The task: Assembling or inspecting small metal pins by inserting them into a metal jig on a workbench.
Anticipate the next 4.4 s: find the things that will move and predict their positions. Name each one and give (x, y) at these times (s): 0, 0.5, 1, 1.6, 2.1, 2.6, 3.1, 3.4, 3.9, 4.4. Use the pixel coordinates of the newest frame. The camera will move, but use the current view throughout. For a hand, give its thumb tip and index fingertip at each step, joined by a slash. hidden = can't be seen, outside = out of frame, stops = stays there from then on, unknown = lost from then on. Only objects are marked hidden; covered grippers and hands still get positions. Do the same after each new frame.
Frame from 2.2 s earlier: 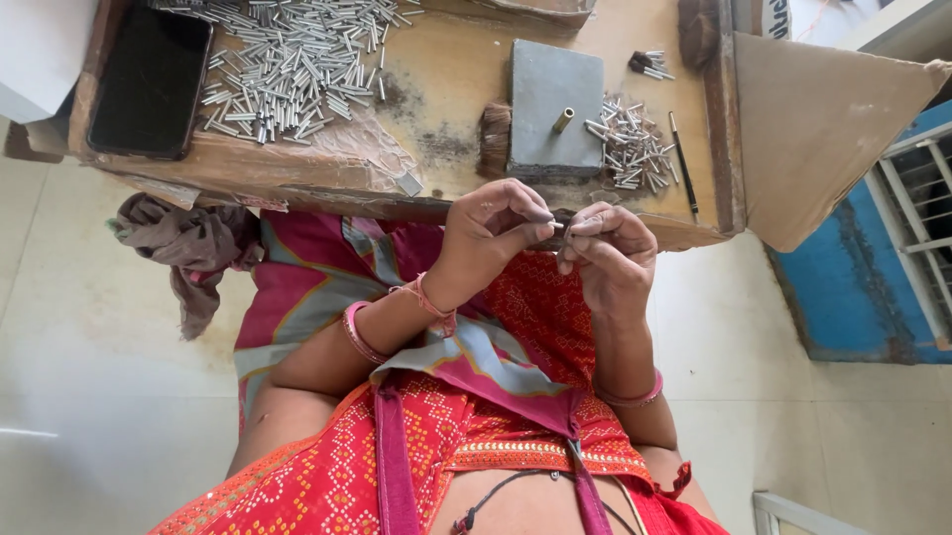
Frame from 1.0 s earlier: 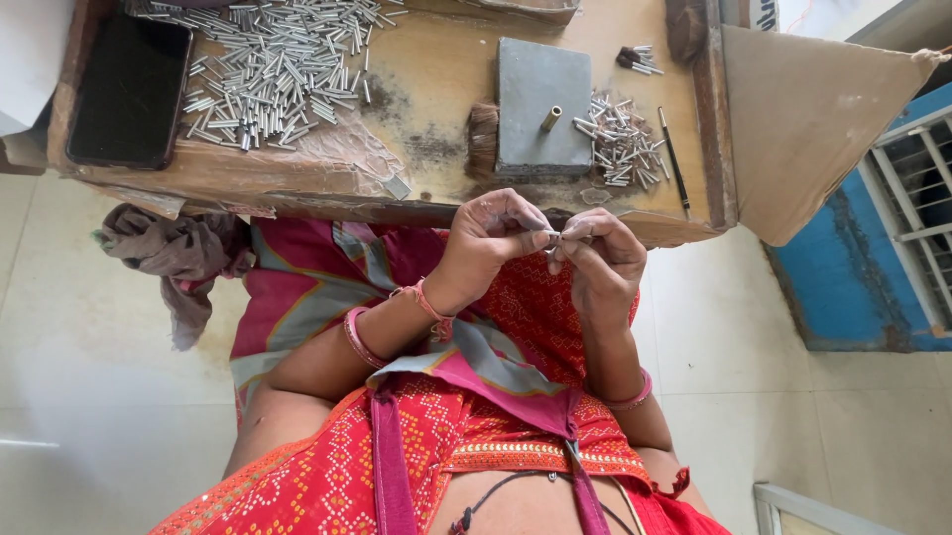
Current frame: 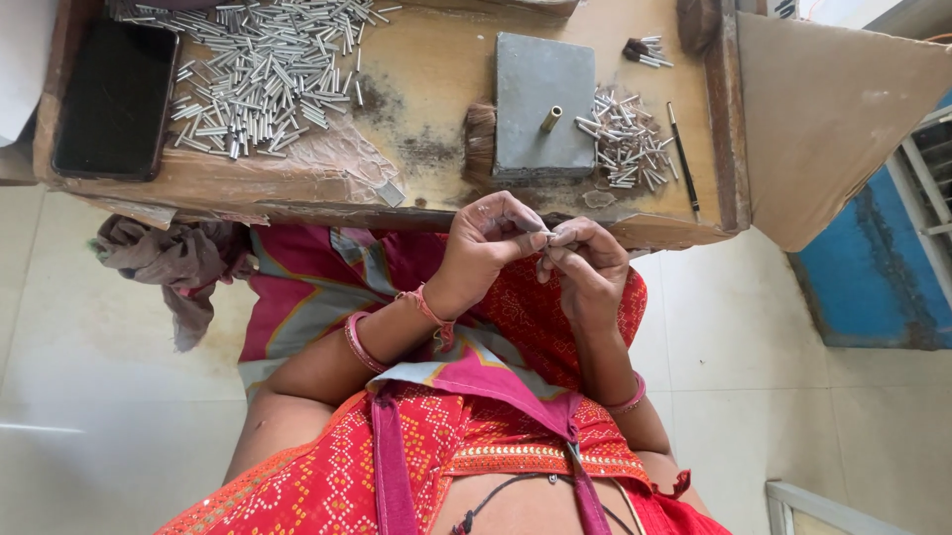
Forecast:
small silver metal tube: (549, 235) (548, 235) hidden hidden (560, 239) (552, 235) (559, 242) (563, 242) (560, 242) (541, 215)
left hand: (541, 237)/(530, 229) (544, 239)/(533, 232) (548, 246)/(563, 232) (547, 253)/(560, 236) (553, 242)/(544, 234) (549, 240)/(537, 236) (548, 234)/(544, 239) (551, 231)/(542, 241) (553, 241)/(544, 239) (525, 212)/(518, 224)
right hand: (564, 249)/(563, 239) (571, 246)/(569, 239) (574, 242)/(569, 234) (572, 247)/(568, 237) (583, 243)/(582, 237) (557, 243)/(562, 230) (563, 242)/(572, 230) (562, 241)/(575, 236) (559, 243)/(568, 238) (544, 241)/(547, 211)

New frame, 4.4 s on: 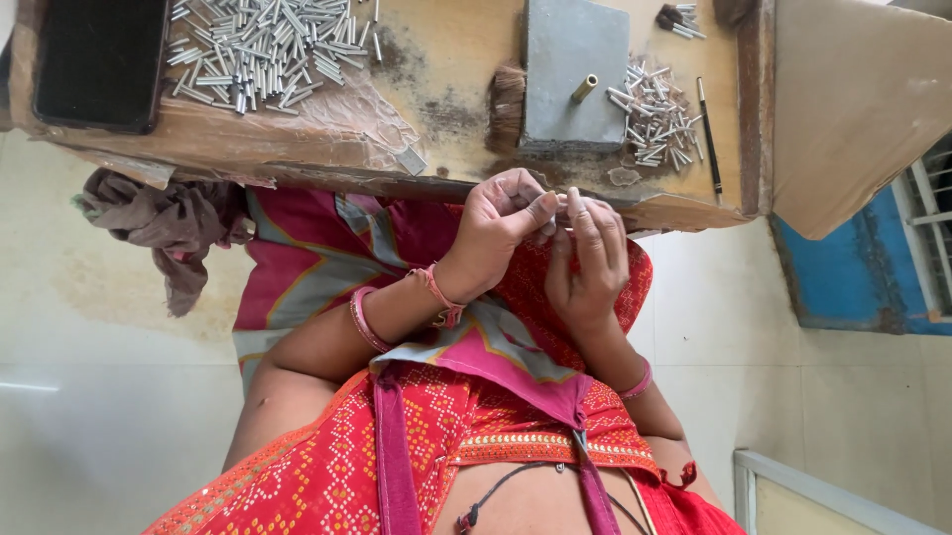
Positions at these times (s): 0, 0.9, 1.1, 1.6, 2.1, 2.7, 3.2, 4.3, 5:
small silver metal tube: (562, 198) (706, 116) (709, 125) stops
tuft of brown bristles: hidden hidden hidden hidden hidden (522, 85) (540, 181) (582, 184) (584, 172)
left hand: (546, 193)/(537, 206) (515, 59)/(507, 53) (516, 51)/outside (509, 1)/outside (503, 44)/(496, 34) (493, 98)/(489, 88) (536, 181)/(532, 175) (420, 90)/(412, 67) (368, 52)/(388, 45)
right hand: (565, 226)/(574, 194) (707, 135)/(726, 108) (607, 140)/(617, 127) (496, 119)/(494, 95) (505, 101)/(506, 77) (529, 89)/(531, 87) (553, 177)/(544, 174) (594, 167)/(593, 165) (595, 162)/(593, 158)

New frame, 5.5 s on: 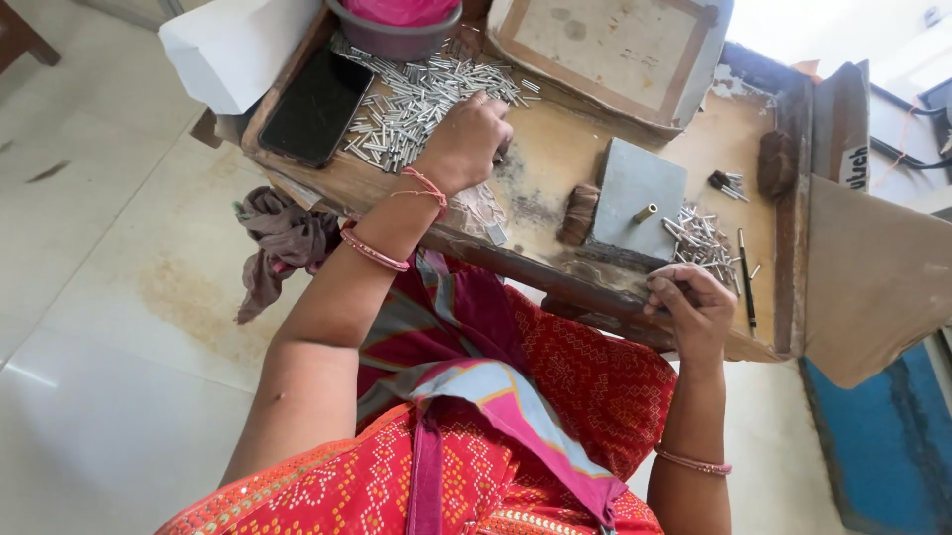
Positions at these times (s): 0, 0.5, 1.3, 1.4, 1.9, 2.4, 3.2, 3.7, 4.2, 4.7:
small silver metal tube: hidden (582, 232) hidden hidden hidden (609, 279) (607, 282) (610, 292) stops
tuft of brown bristles: (650, 282) (633, 272) (611, 280) (613, 283) (613, 294) (616, 283) (614, 284) (631, 297) (621, 300) (619, 299)
left hand: (485, 150)/(497, 151) (559, 233)/(583, 223) (611, 283)/(634, 271) (609, 286)/(633, 273) (610, 291)/(630, 284) (601, 280)/(597, 271) (599, 286)/(592, 278) (599, 288)/(595, 284) (603, 291)/(596, 292) (608, 294)/(598, 298)
right hand: (660, 278)/(659, 274) (642, 272)/(642, 267) (625, 284)/(620, 279) (630, 286)/(623, 277) (626, 298)/(625, 285) (632, 289)/(635, 281) (619, 289)/(625, 286) (624, 303)/(639, 272) (625, 304)/(629, 291) (622, 306)/(631, 296)

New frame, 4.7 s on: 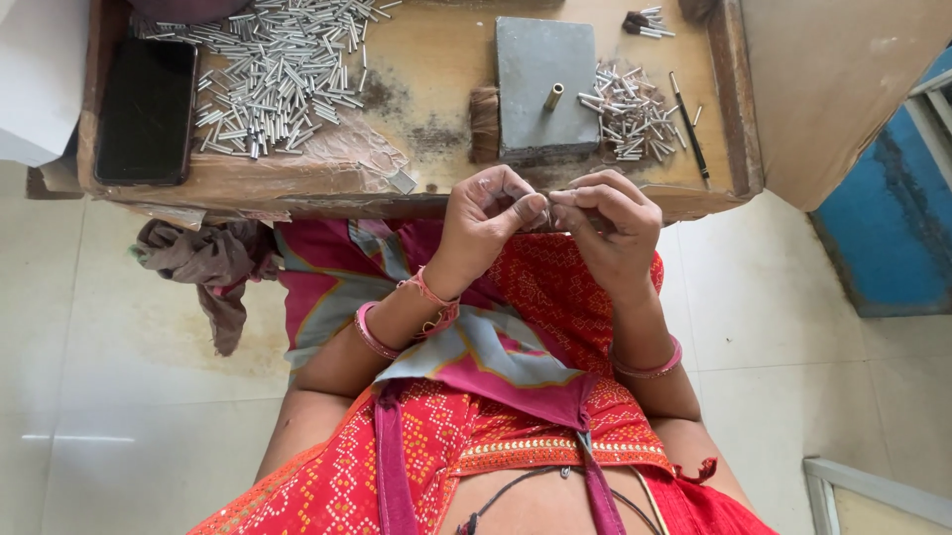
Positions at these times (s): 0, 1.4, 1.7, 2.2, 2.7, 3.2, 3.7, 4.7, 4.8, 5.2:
small silver metal tube: (546, 199) (507, 173) (511, 180) (499, 167) (520, 187) hidden hidden hidden hidden hidden
tuft of brown bristles: (552, 201) (511, 175) (518, 182) hidden hidden hidden hidden hidden hidden hidden
tuft of brown bristles: hidden hidden hidden hidden hidden hidden hidden (510, 132) (510, 142) (514, 184)
left hand: (539, 199)/(531, 207) (497, 167)/(492, 183) (506, 178)/(499, 186) (490, 163)/(485, 175) (522, 188)/(505, 194) (500, 192)/(481, 121) (475, 86)/(484, 68) (472, 139)/(473, 121) (477, 150)/(476, 115) (510, 183)/(507, 177)
right hand: (556, 207)/(561, 194) (513, 176)/(519, 159) (517, 184)/(522, 178) (502, 183)/(501, 163) (526, 191)/(527, 184) (652, 84)/(667, 74) (484, 143)/(478, 119) (518, 129)/(514, 128) (522, 144)/(518, 144) (533, 185)/(526, 180)

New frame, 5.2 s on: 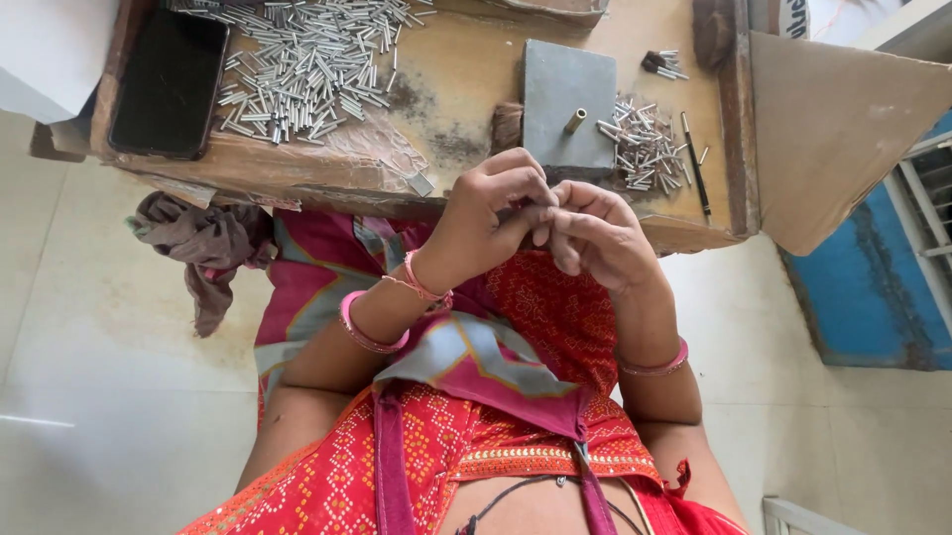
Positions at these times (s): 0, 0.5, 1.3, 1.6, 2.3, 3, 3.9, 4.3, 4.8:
tuft of brown bristles: (544, 210) (556, 204) (597, 175) (597, 171) (581, 138) (575, 134) (575, 143) stops
left hand: (544, 208)/(543, 202) (550, 201)/(547, 204) (587, 133)/(576, 109) (577, 147)/(558, 134) (573, 152)/(560, 137) stops
right hand: (562, 213)/(554, 207) (559, 212)/(567, 202) (607, 173)/(606, 174) (604, 169)/(602, 167) (591, 131)/(587, 126) (586, 149)/(591, 116) (588, 153)/(595, 130) (592, 153)/(598, 128) (593, 151)/(594, 137)

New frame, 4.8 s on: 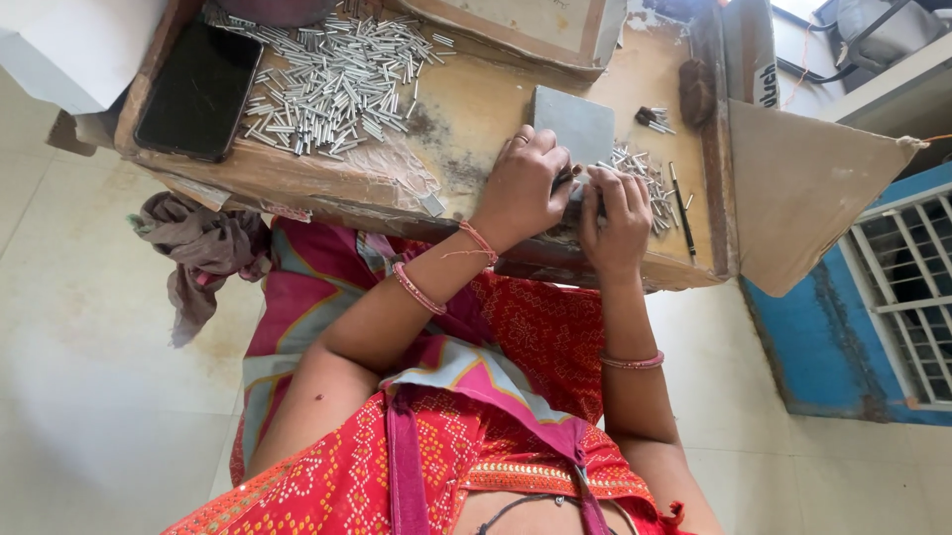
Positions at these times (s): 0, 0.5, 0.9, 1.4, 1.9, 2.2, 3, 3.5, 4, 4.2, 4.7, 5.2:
left hand: (569, 184)/(562, 167) (570, 184)/(561, 168) (570, 185)/(560, 171) (569, 189)/(565, 178) (570, 193)/(566, 181) (570, 195)/(564, 183) stops
right hand: (591, 183)/(593, 170) (588, 186)/(590, 178) (588, 187)/(588, 179) (592, 191)/(593, 183) (595, 193)/(598, 183) (594, 196)/(596, 185) (590, 195)/(593, 189) (590, 196)/(592, 190) (609, 192)/(611, 187) stops

